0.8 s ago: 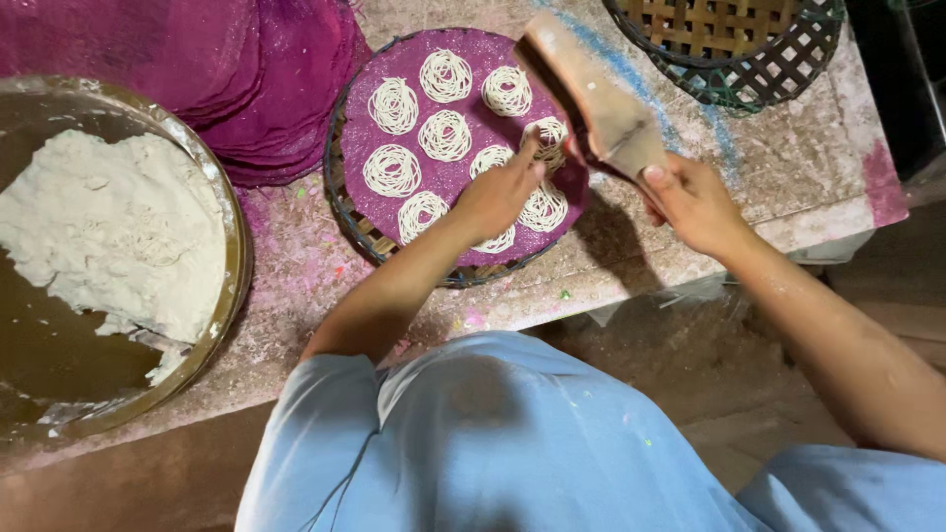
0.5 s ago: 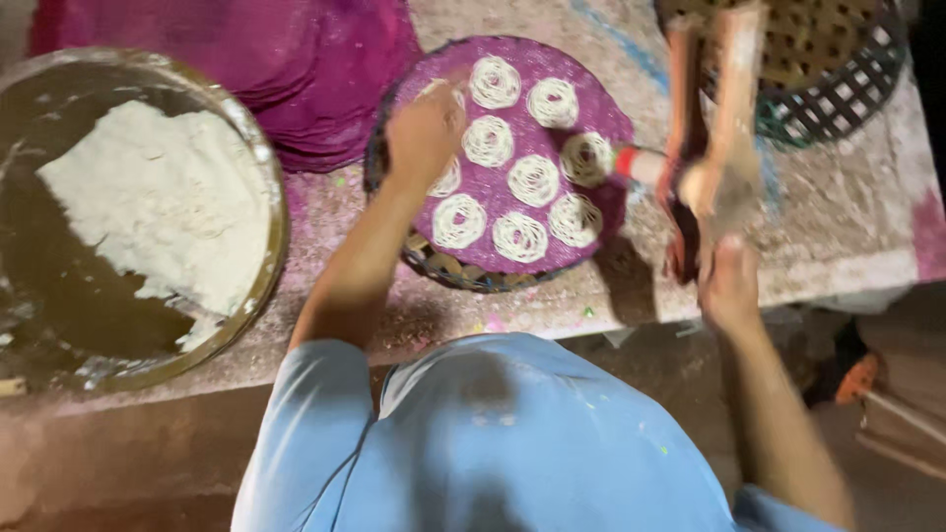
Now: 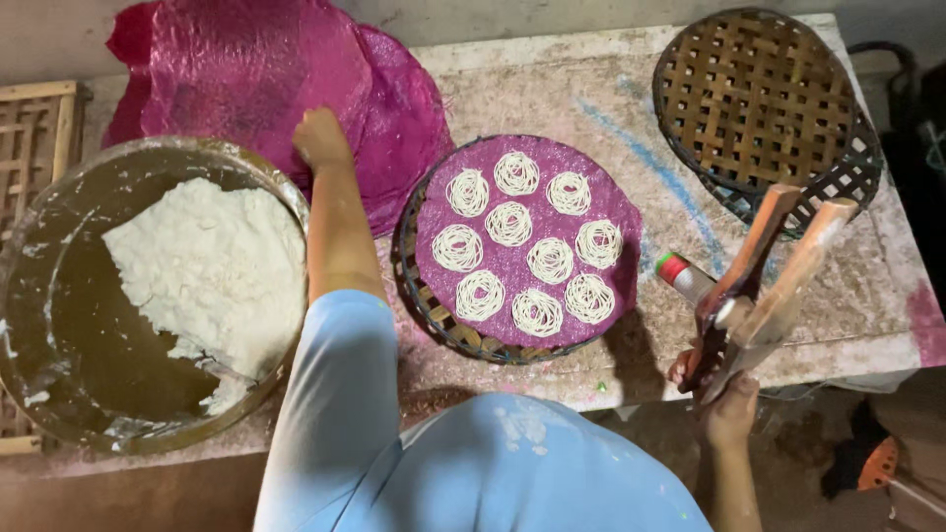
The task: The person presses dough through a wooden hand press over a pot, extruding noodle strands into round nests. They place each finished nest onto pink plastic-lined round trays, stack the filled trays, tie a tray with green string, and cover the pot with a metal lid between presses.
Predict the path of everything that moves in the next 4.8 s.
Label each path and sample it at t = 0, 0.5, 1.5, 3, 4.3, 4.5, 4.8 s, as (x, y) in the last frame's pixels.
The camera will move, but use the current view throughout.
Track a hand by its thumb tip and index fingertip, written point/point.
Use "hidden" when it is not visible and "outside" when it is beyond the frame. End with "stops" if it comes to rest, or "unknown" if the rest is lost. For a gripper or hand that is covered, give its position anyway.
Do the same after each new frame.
wooden hand press: (743, 307) (756, 321) (764, 321) (523, 267) (472, 233) (453, 243) (451, 220)
round pink mesh sheet: (254, 81) (268, 66) (533, 240) (522, 237) stops
left hand: (319, 108)/(319, 117) (363, 64)/(362, 58) (426, 222)/(420, 199) (392, 209)/(430, 227) (329, 185)/(374, 199) (324, 197)/(364, 212) (324, 181)/(361, 195)
right hand: (757, 382)/(700, 348) (766, 391)/(707, 357) (781, 391)/(714, 352) (570, 280)/(593, 312) (521, 244)/(534, 255) (501, 249)/(512, 253) (498, 230)/(514, 234)

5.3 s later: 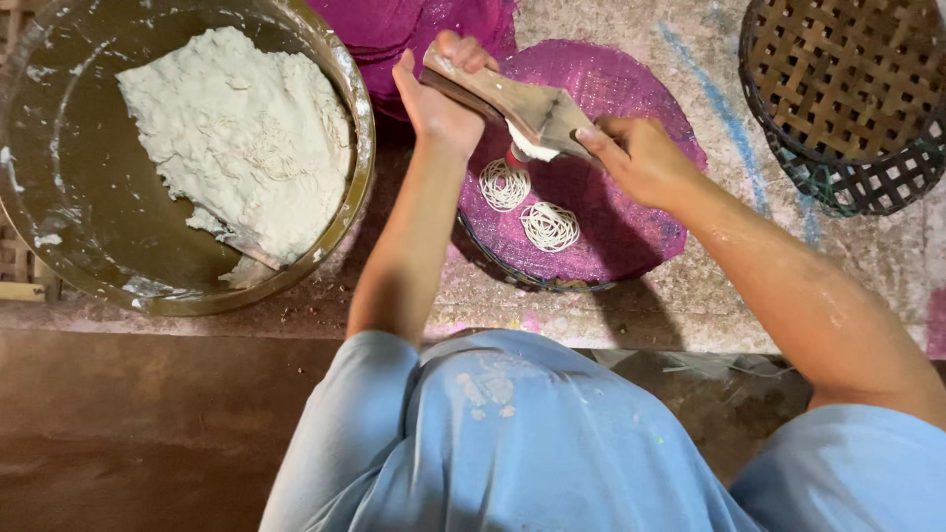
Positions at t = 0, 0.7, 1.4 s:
wooden hand press: (532, 117) (584, 87) (168, 394)
left hand: (413, 49)/(451, 60) (487, 173)/(489, 108) (197, 387)/(236, 350)
right hand: (582, 132)/(597, 152) (623, 119)/(624, 148) (235, 400)/(267, 330)

